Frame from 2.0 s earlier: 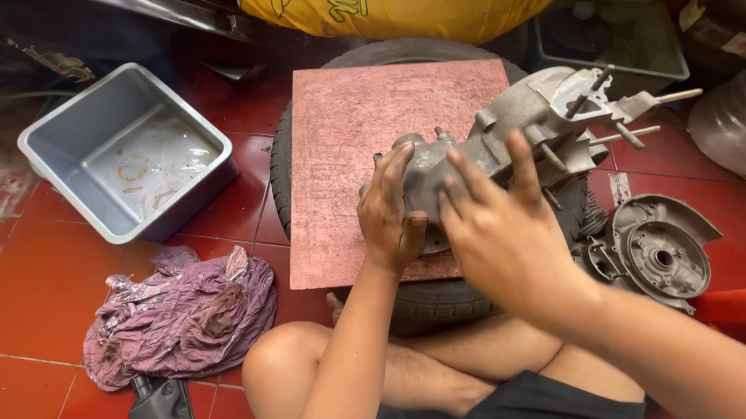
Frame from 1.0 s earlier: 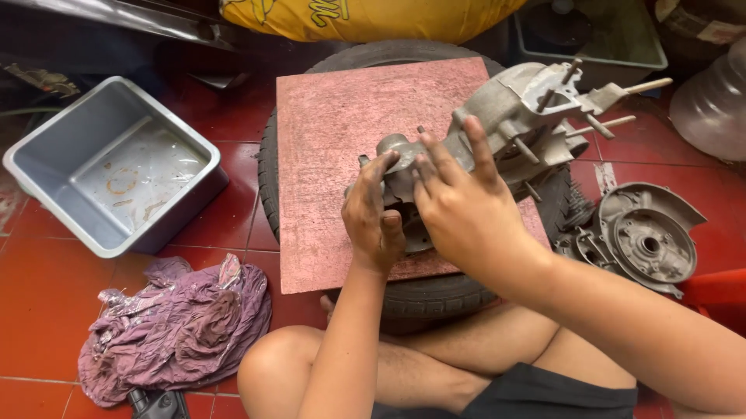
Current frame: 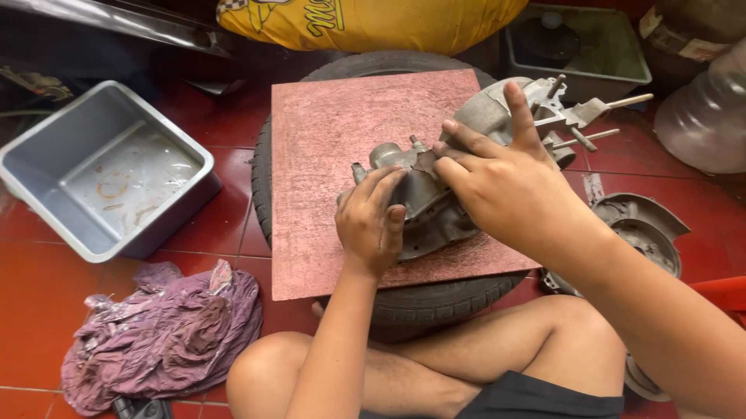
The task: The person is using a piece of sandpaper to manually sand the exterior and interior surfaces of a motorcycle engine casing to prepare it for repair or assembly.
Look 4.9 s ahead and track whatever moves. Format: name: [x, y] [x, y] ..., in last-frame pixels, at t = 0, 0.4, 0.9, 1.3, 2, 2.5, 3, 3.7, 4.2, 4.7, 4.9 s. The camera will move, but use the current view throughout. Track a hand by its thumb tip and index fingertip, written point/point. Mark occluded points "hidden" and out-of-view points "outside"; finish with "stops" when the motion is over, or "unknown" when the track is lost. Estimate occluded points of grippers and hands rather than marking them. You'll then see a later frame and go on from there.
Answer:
piece of dark sandpaper: [427, 183] [420, 182] [428, 178] [431, 184] [449, 196] [437, 183] [455, 167] [479, 125] [449, 166] [456, 164] [474, 135]
left hand: [402, 206]/[406, 172] [439, 211]/[405, 166] [437, 205]/[412, 172] [435, 205]/[415, 173] [430, 208]/[415, 170] [434, 209]/[416, 174] stops
right hand: [455, 171]/[450, 163] [452, 177]/[444, 167] [458, 163]/[449, 156] [470, 184]/[455, 172] [485, 201]/[456, 178] [472, 179]/[451, 165] [500, 176]/[463, 163] [509, 112]/[509, 105] [492, 163]/[467, 163] [491, 162]/[473, 162] [493, 136]/[482, 116]

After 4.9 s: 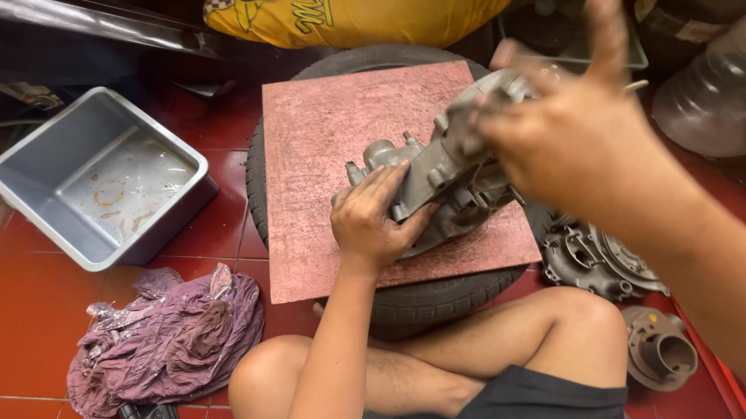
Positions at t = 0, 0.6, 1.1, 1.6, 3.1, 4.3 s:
grey metal engine casing: [459, 157] [462, 156] [467, 153] [473, 152] [472, 154] [420, 154]
piece of dark sandpaper: [470, 128] [442, 181] [421, 180] [417, 182] [373, 288] [524, 179]
left hand: [433, 203]/[407, 167] [432, 202]/[411, 166] [420, 207]/[409, 169] [368, 186]/[387, 162] [375, 187]/[370, 173] [303, 140]/[310, 139]
right hand: [489, 129]/[478, 108] [474, 192]/[458, 172] [452, 192]/[439, 176] [440, 194]/[427, 167] [391, 293]/[371, 277] [546, 185]/[553, 192]

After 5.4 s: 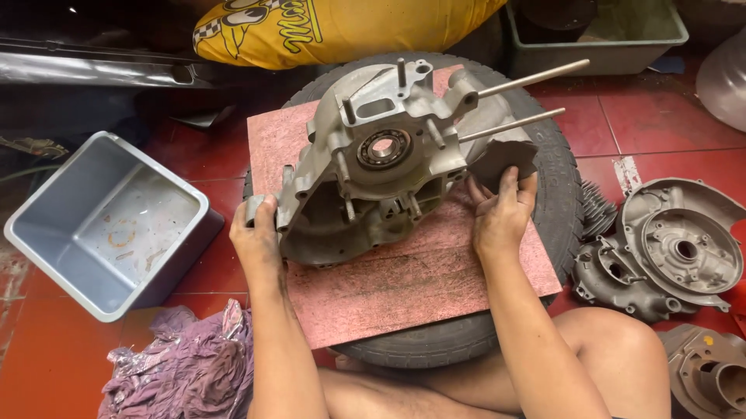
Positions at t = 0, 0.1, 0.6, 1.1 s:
piece of dark sandpaper: [505, 162] [503, 164] [527, 162] [528, 164]
left hand: [278, 197]/[274, 202] [275, 189]/[268, 189] [270, 171]/[258, 173] [263, 178]/[255, 182]
right hand: [515, 164]/[524, 157] [517, 166]/[531, 160] [537, 162]/[533, 167] [536, 165]/[525, 169]

